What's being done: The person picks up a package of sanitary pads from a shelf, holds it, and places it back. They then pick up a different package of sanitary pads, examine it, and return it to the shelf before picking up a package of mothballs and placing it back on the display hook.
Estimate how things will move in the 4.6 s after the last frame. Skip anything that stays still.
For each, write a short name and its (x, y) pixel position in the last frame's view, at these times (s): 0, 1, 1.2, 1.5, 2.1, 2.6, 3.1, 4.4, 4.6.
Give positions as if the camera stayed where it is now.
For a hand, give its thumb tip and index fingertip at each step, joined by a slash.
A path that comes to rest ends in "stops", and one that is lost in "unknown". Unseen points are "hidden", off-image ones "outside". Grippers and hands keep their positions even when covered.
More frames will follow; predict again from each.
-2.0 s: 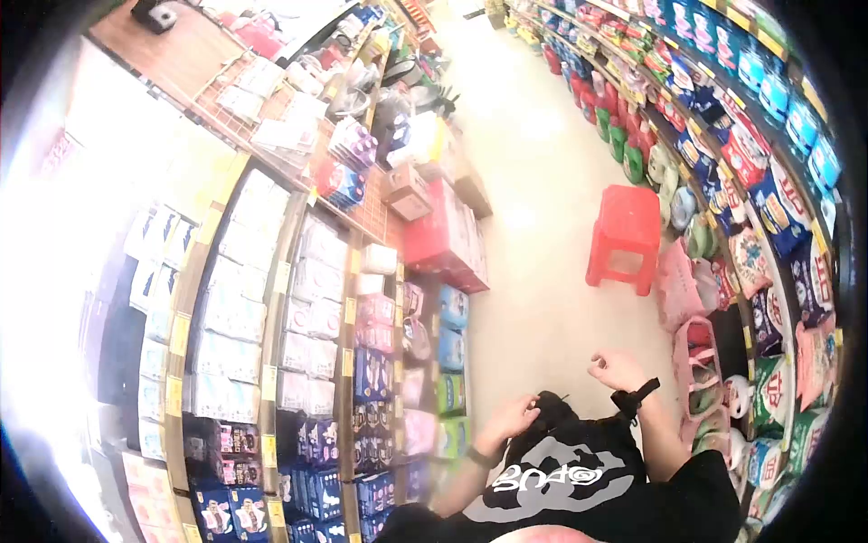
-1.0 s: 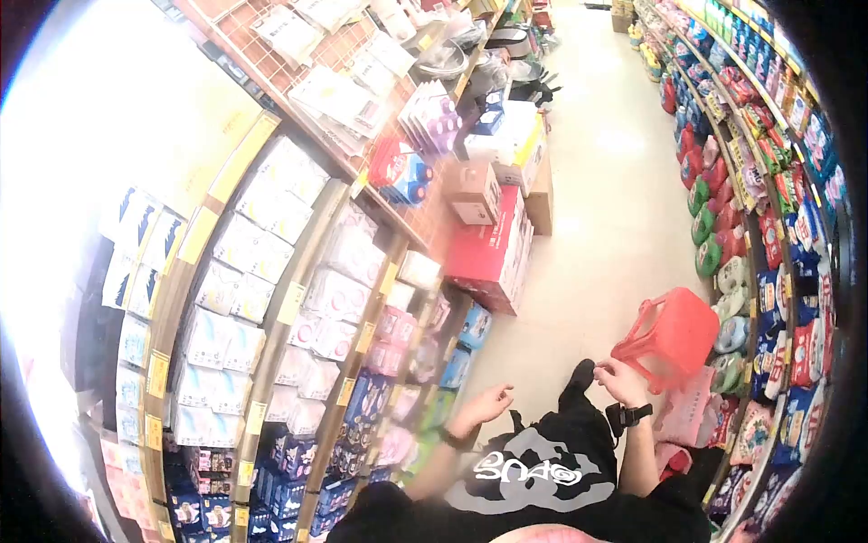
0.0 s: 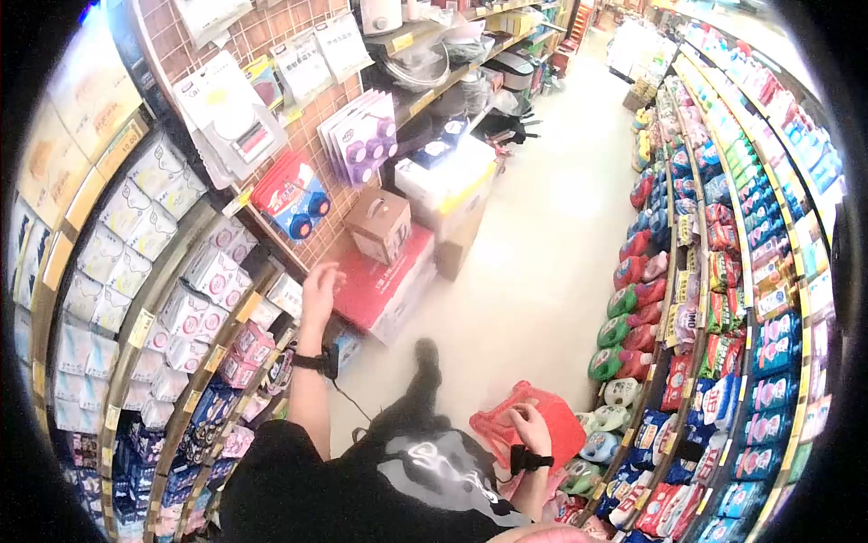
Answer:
left hand: (333, 270)/(338, 263) (309, 188)/(309, 185) (309, 185)/(310, 182) (314, 188)/(312, 181) (304, 195)/(299, 187) (302, 194)/(297, 185) (305, 182)/(299, 179) stops
right hand: (513, 410)/(514, 406) (504, 286)/(506, 287) (488, 236)/(490, 236) (475, 185)/(470, 188) (466, 126)/(459, 128) (393, 102)/(386, 110) (372, 117)/(365, 124) (373, 104)/(364, 112) (374, 105)/(363, 112)

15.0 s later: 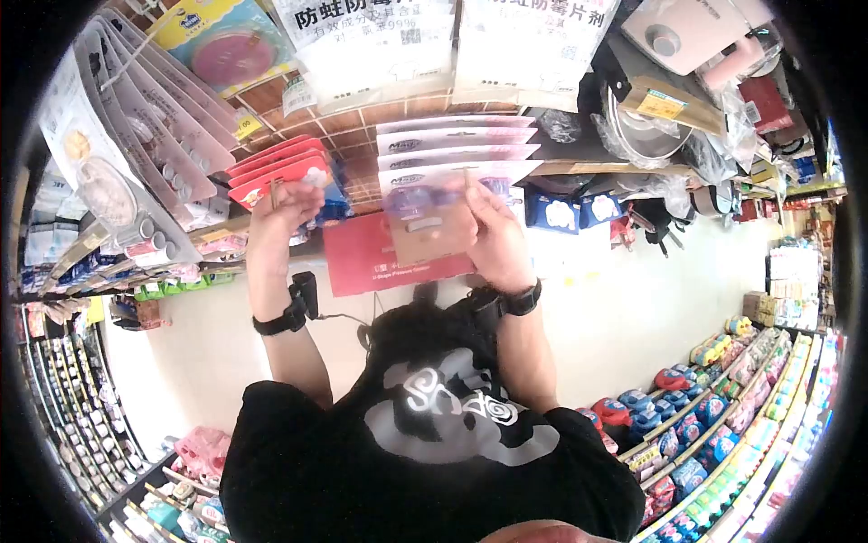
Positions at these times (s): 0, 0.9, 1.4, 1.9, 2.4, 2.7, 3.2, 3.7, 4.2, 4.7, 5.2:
left hand: (300, 206)/(307, 188) (297, 206)/(306, 188) (296, 206)/(305, 188) (300, 209)/(307, 189) (298, 205)/(306, 189) (296, 209)/(305, 188) (298, 208)/(302, 192) (291, 197)/(297, 186) (271, 222)/(269, 204) (507, 192)/(492, 220) (488, 180)/(479, 211)
right hand: (474, 192)/(451, 187) (474, 191)/(449, 183) (469, 191)/(447, 178) (475, 182)/(453, 171) (487, 184)/(463, 177) (491, 187)/(471, 187) (496, 189)/(478, 208) (525, 225)/(511, 225) (608, 240)/(604, 242) (578, 234)/(574, 251) (577, 232)/(572, 249)

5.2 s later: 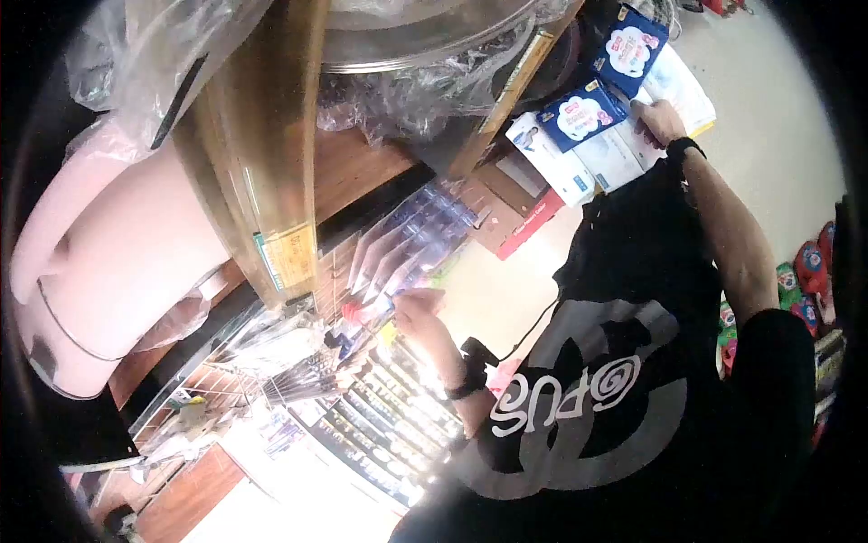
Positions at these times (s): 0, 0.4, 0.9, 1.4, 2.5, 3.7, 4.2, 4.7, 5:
left hand: (395, 294)/(425, 291) (390, 300)/(418, 286) (389, 306)/(410, 298) (385, 313)/(417, 312) (387, 322)/(411, 318) (393, 300)/(414, 294) (392, 306)/(414, 305) (396, 301)/(419, 303) (397, 301)/(427, 301)

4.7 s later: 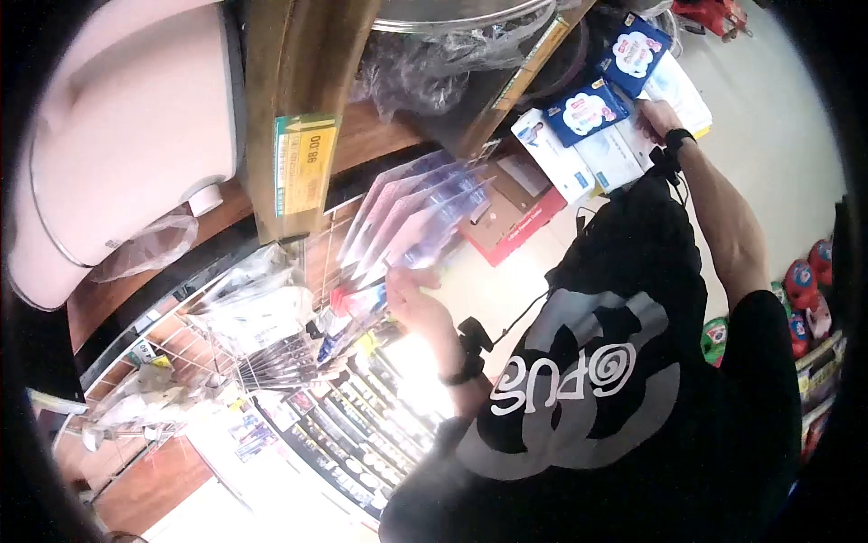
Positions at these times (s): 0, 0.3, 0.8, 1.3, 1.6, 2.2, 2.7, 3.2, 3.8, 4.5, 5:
dark blue sanitary pad pack with white cloud logo: (585, 114) (585, 114) (585, 114) (585, 114) (585, 114) (585, 114) (585, 114) (585, 114) (585, 114) (588, 113) (639, 198)
left hand: (394, 273)/(418, 278) (395, 272)/(427, 276) (394, 269)/(417, 272) (389, 278)/(410, 278) (382, 288)/(397, 290) (390, 278)/(412, 269) (395, 274)/(415, 267) (497, 250)/(511, 250) (552, 165)/(553, 161) (573, 138)/(569, 152) (634, 243)/(635, 264)
right hand: (636, 103)/(642, 124) (636, 102)/(642, 123) (636, 102)/(642, 122) (637, 105)/(643, 125) (637, 102)/(643, 124) (635, 102)/(642, 124) (636, 103)/(643, 124) (638, 107)/(642, 126) (633, 106)/(638, 122) (633, 103)/(641, 123) (639, 116)/(638, 144)

